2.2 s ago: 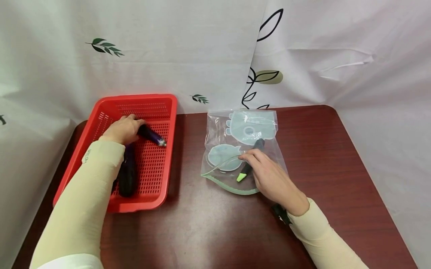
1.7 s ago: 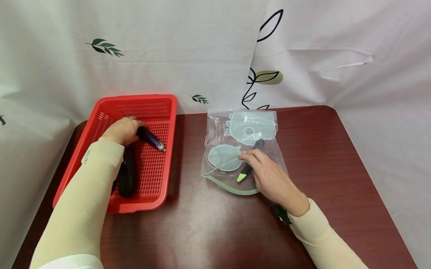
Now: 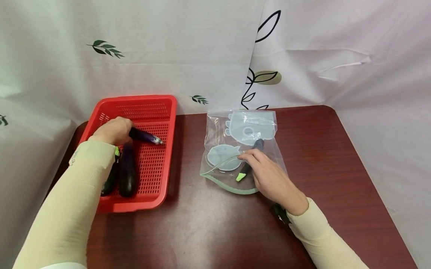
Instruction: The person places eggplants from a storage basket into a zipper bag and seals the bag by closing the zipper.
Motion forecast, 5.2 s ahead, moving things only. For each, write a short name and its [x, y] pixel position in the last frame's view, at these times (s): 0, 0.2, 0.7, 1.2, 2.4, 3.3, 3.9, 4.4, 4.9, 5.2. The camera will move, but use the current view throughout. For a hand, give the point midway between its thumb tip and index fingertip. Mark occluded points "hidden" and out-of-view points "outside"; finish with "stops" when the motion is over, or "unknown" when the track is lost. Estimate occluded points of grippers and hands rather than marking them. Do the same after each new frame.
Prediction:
dark purple eggplant with pale tip: [137, 134] [136, 133] [131, 131] [127, 131] [121, 132] [132, 136] [139, 140] [147, 144] [154, 147] [159, 149]
left hand: [125, 140] [124, 141] [120, 137] [117, 136] [107, 140] [116, 140] [122, 146] [129, 151] [136, 157] [140, 161]

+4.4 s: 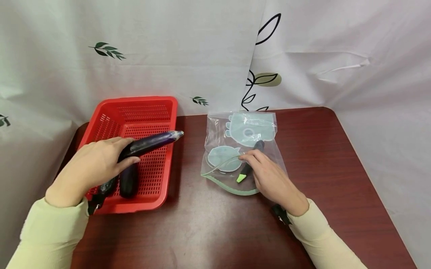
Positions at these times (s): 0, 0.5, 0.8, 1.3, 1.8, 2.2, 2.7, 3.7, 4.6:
dark purple eggplant with pale tip: [148, 145] [155, 148] [159, 150] [169, 152] [181, 155] [188, 157] [193, 159] [200, 168] [210, 171]
left hand: [130, 152] [137, 158] [141, 161] [150, 166] [164, 168] [172, 171] [179, 170] [186, 179] [195, 186]

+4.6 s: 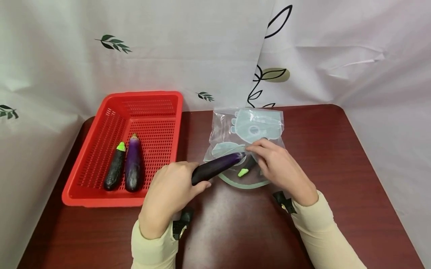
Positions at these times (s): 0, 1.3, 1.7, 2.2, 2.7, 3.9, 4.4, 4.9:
dark purple eggplant with pale tip: [215, 167] [229, 162] [230, 162] [231, 161] [235, 160] [241, 155] [243, 154] [245, 152]
left hand: [200, 183] [213, 167] [208, 165] [212, 168] [217, 168] [222, 164] [225, 163] [229, 162]

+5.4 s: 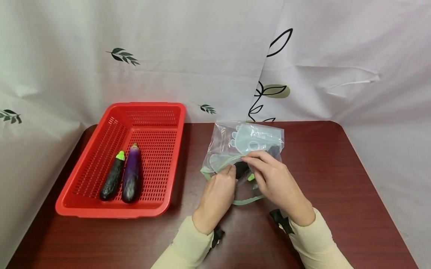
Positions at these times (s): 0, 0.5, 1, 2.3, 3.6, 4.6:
left hand: [232, 174] [237, 177] [241, 180] [229, 178] [197, 164] [162, 158]

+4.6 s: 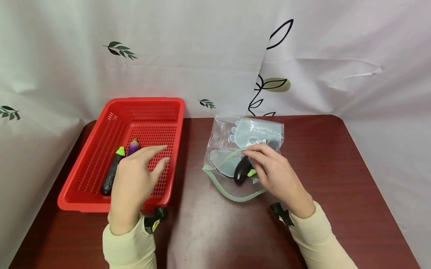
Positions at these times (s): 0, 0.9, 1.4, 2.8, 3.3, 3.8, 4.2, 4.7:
purple eggplant with green stem: [133, 148] [133, 148] [133, 148] [133, 148] [133, 148] [138, 167] stops
left hand: [161, 154] [140, 157] [132, 156] [127, 164] [126, 163] [135, 158] [137, 163] [139, 165]

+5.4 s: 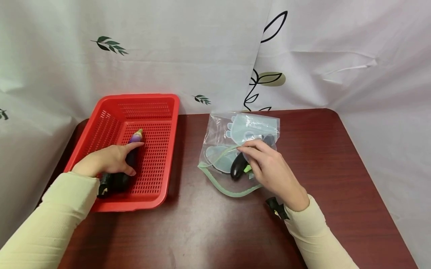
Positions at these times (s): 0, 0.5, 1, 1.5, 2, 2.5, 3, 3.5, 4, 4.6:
purple eggplant with green stem: [130, 160] [123, 157] [118, 155] [116, 151] [121, 150] [135, 154] [149, 158] [165, 164] [174, 170] [190, 177]
left hand: [133, 159] [127, 155] [121, 152] [117, 150] [116, 153] [125, 159] [136, 165] [152, 171] [161, 176] [174, 184]

